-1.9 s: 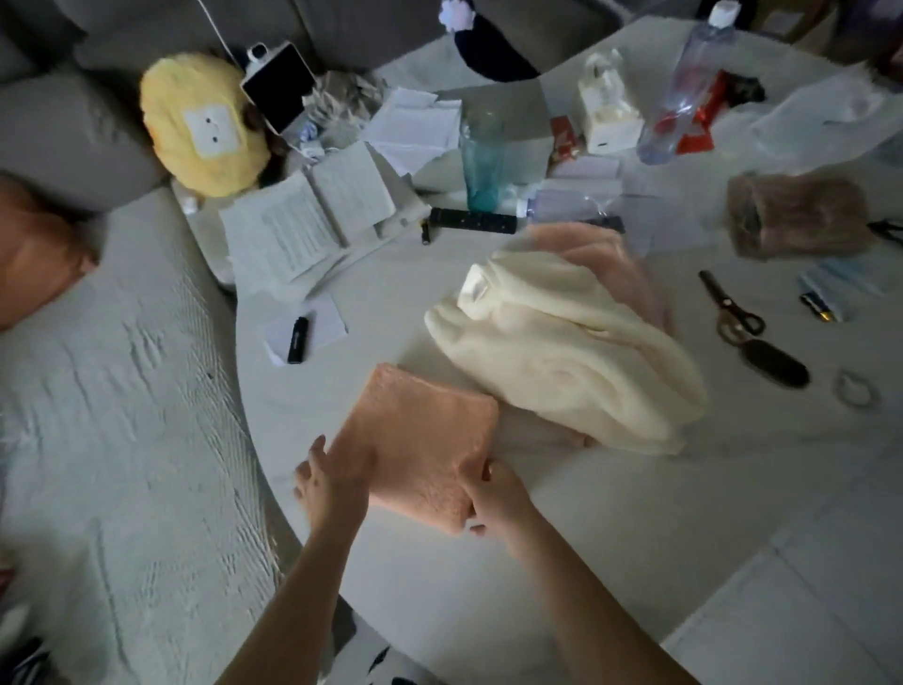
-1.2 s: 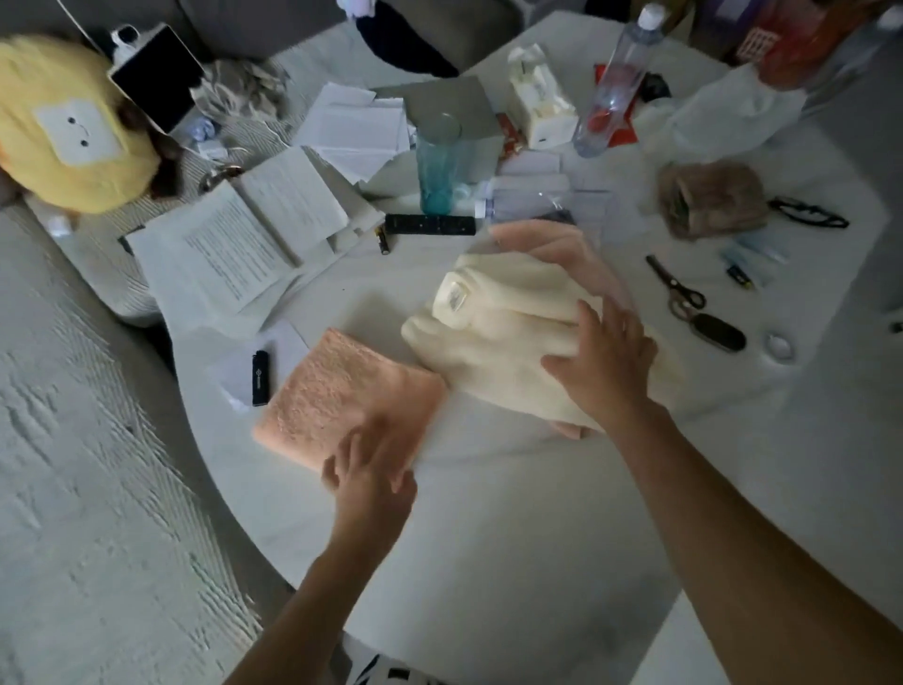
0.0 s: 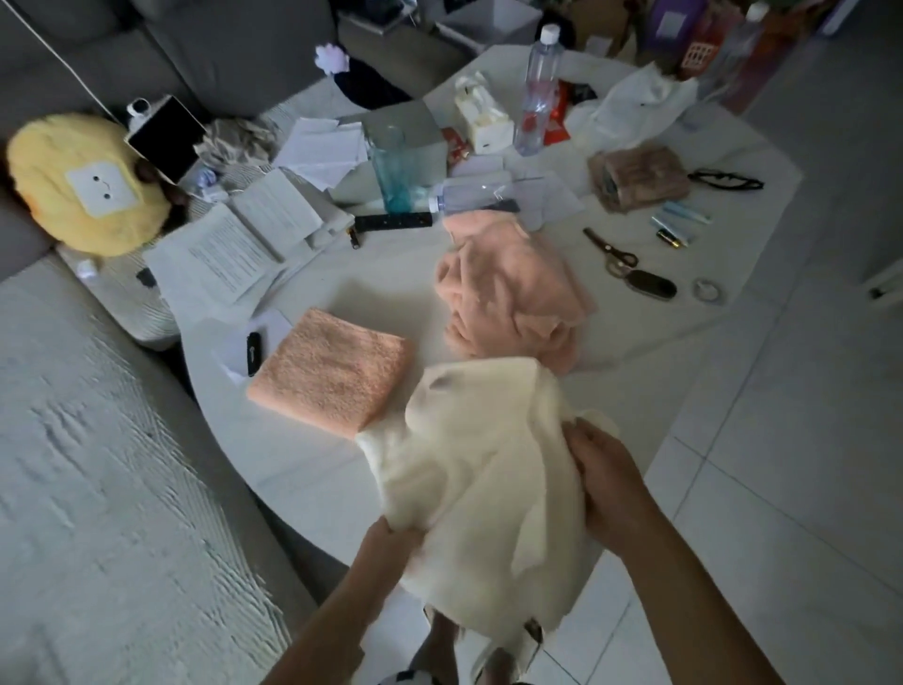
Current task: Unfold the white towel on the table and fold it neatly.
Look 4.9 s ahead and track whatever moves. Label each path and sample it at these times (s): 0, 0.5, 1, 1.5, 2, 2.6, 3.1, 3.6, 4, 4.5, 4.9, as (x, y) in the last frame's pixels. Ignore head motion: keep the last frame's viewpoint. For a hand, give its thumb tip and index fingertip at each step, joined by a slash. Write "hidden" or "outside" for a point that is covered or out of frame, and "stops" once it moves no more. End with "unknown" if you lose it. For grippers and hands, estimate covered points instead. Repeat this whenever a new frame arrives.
white towel: (484, 487) (487, 498) (494, 487) (513, 507) (518, 461) (507, 488) (517, 529) (501, 515) (508, 520) (506, 526) (490, 514)
left hand: (426, 541)/(425, 527) (394, 468)/(373, 423) (381, 517)/(385, 530) (423, 516)/(422, 516) (339, 385)/(340, 379) (323, 476)/(326, 458) (397, 543)/(400, 521) (414, 449)/(392, 445) (426, 438)/(419, 450) (444, 435)/(438, 443) (380, 422)/(388, 417)
right hand: (556, 424)/(537, 421) (534, 570)/(549, 558) (612, 466)/(589, 469) (643, 512)/(617, 512) (680, 387)/(654, 399) (690, 417)/(691, 394) (630, 558)/(627, 564) (612, 431)/(628, 422) (646, 484)/(640, 475) (618, 452)/(616, 447) (593, 447)/(589, 449)

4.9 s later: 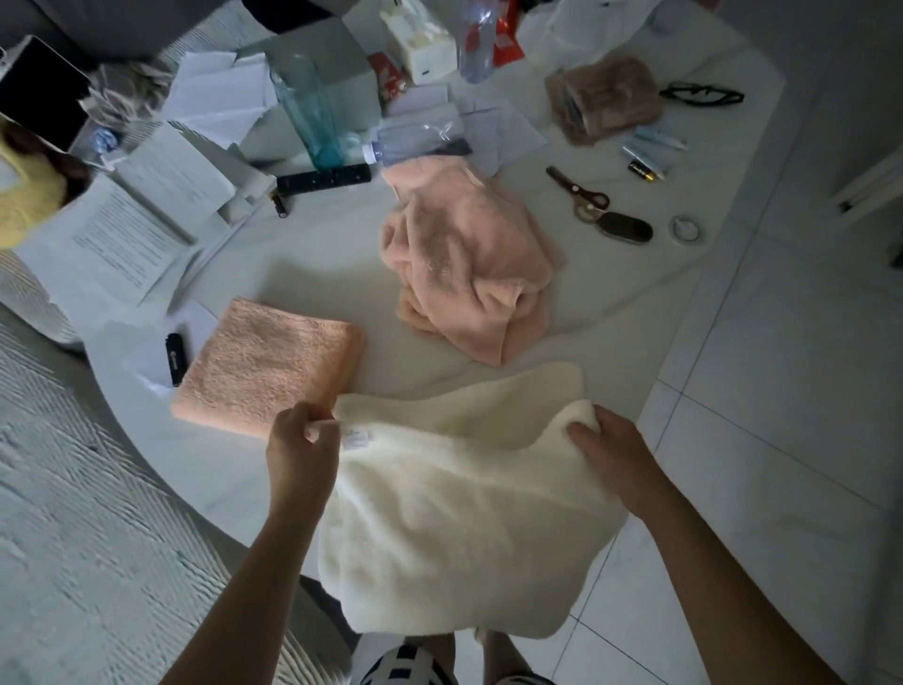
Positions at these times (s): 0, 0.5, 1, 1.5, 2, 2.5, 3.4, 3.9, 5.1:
white towel: (466, 511) (465, 494) (478, 491) (475, 497) (483, 493) (481, 500) (482, 518) (501, 550) (462, 451)
left hand: (329, 428)/(339, 421) (330, 396)/(330, 383) (371, 437)/(338, 393) (369, 498)/(334, 450) (373, 606)/(351, 607) (383, 666)/(370, 660) (325, 625)/(344, 607) (322, 589)/(333, 585) (208, 430)/(218, 404)
right hand: (572, 425)/(568, 427) (577, 380)/(582, 385) (584, 375)/(591, 393) (603, 455)/(621, 441) (612, 507)/(598, 494) (609, 592)/(599, 581) (581, 513)/(559, 500) (628, 601)/(598, 584) (671, 411)/(649, 370)

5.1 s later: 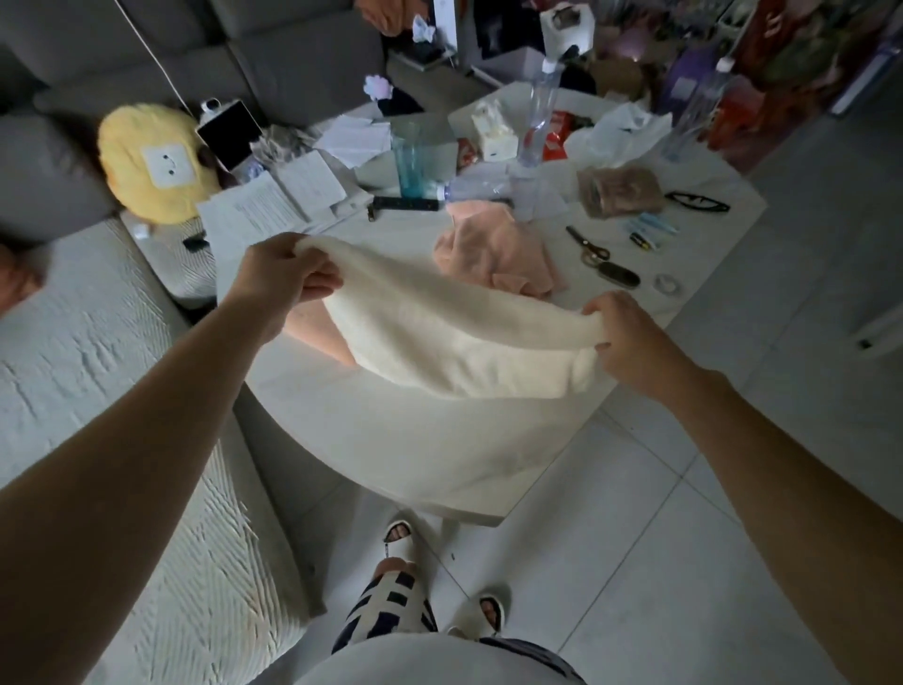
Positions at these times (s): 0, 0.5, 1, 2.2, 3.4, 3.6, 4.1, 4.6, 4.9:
white towel: (454, 328) (472, 248) (468, 294) (460, 424) (420, 403) (417, 397) (412, 420) (383, 413) (389, 403)
left hand: (319, 258)/(326, 250) (287, 157)/(286, 158) (295, 241)/(299, 239) (358, 402)/(336, 406) (407, 396)/(393, 416) (404, 390)/(395, 399) (362, 399)/(365, 407) (346, 419)/(350, 421) (353, 403)/(339, 389)
right hand: (601, 345)/(591, 316) (660, 164)/(647, 191) (638, 258)/(632, 256) (562, 439)/(576, 447) (438, 422)/(443, 423) (433, 418)/(432, 408) (396, 360)/(400, 355) (351, 373)/(347, 373) (343, 381)/(350, 381)

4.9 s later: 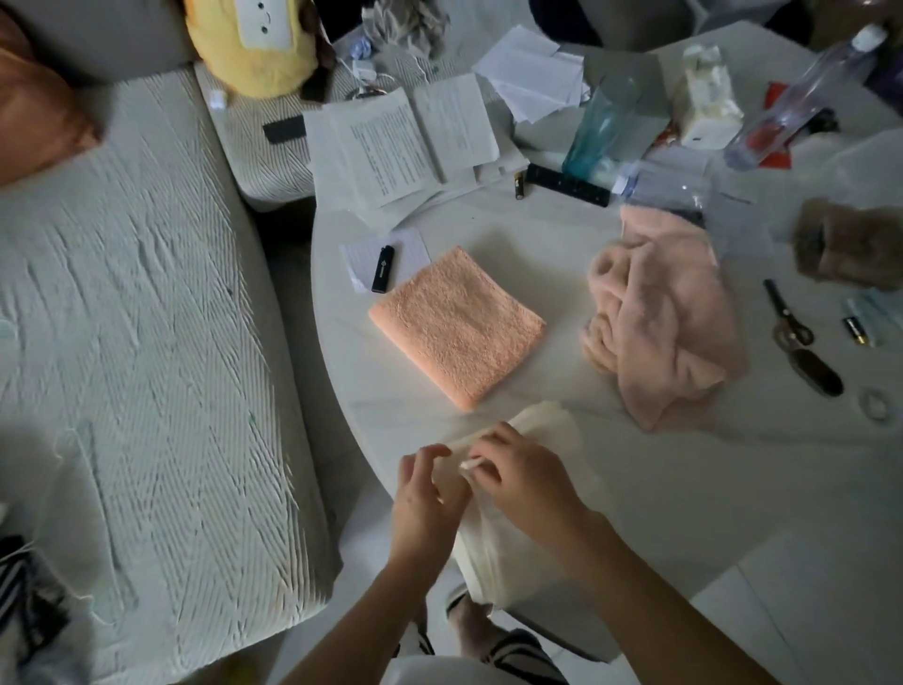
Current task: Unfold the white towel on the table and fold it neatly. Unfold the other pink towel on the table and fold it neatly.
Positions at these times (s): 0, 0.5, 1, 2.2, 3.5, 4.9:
white towel: (519, 508) (527, 501) (510, 511) (501, 506) (463, 316) (470, 321)
pink towel with woven band: (662, 315) (662, 315) (662, 315) (662, 315) (662, 315) (648, 416)
left hand: (467, 479)/(455, 458) (426, 458)/(436, 461) (434, 462)/(431, 474) (456, 508)/(425, 505) (445, 281)/(429, 249) (651, 459)/(644, 441)
right hand: (468, 462)/(473, 457) (447, 456)/(447, 445) (520, 469)/(519, 414) (530, 497)/(545, 438) (482, 337)/(497, 339) (706, 489)/(697, 475)

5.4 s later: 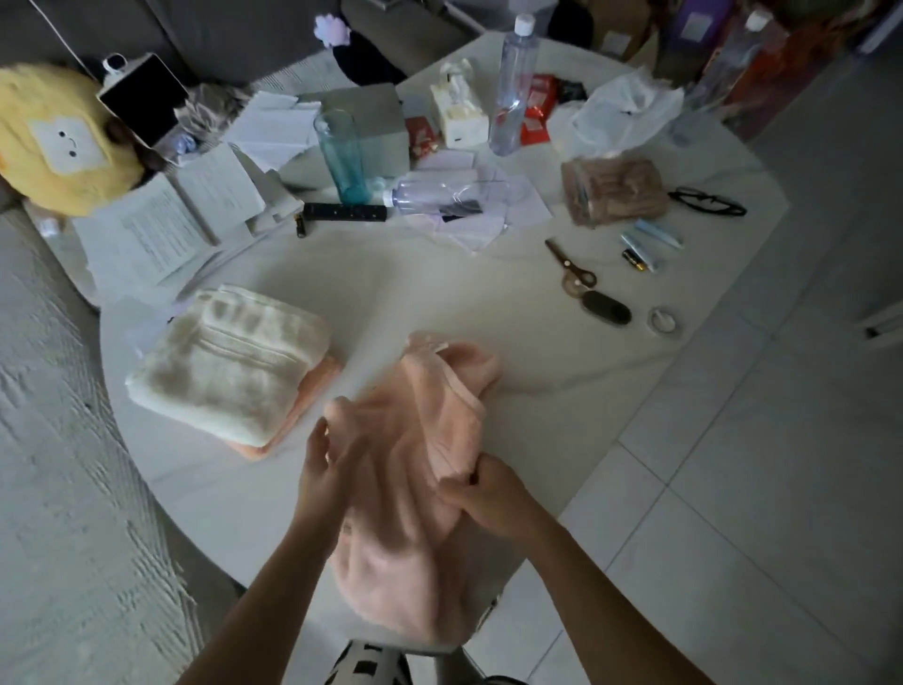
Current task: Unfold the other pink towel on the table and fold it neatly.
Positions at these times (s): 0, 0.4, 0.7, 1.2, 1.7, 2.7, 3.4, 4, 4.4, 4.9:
pink towel with woven band: (409, 487) (424, 511) (426, 517) (427, 527) (428, 508) (413, 445) (441, 306) (444, 307) (443, 245) (456, 373)
left hand: (363, 431)/(335, 415) (384, 463)/(381, 465) (318, 494)/(325, 488) (384, 493)/(366, 477) (337, 485)/(338, 493) (272, 423)/(315, 418) (208, 215)/(153, 156) (131, 249)/(120, 183) (89, 84)/(105, 86) (278, 485)/(281, 494)
right hand: (439, 487)/(444, 478) (474, 470)/(494, 443) (505, 460)/(513, 474) (466, 494)/(473, 495) (498, 472)/(501, 467) (486, 431)/(454, 438) (642, 232)/(651, 144) (707, 174)/(721, 99) (724, 13)/outside (637, 408)/(632, 399)

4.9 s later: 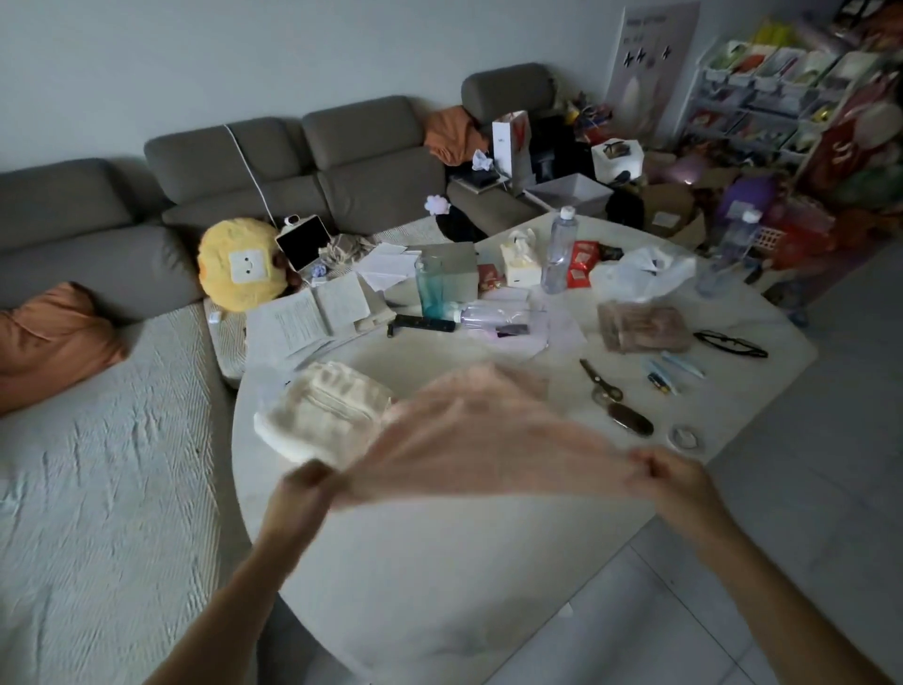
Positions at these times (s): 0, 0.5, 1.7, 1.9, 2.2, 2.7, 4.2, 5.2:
pink towel with woven band: (487, 441) (488, 539) (495, 478) (483, 454) (474, 475) (466, 461) (478, 492) (488, 495)
left hand: (347, 483)/(346, 494) (361, 650)/(356, 660) (415, 477)/(422, 471) (395, 453)/(398, 447) (380, 470)/(386, 469) (369, 447)/(369, 447) (383, 459)/(396, 474) (389, 487)/(399, 493)
right hand: (628, 483)/(621, 471) (609, 585)/(619, 590) (588, 455)/(587, 453) (561, 426)/(568, 419) (519, 396)/(511, 373) (522, 378)/(521, 363) (519, 407)/(530, 413) (593, 402)/(580, 397)

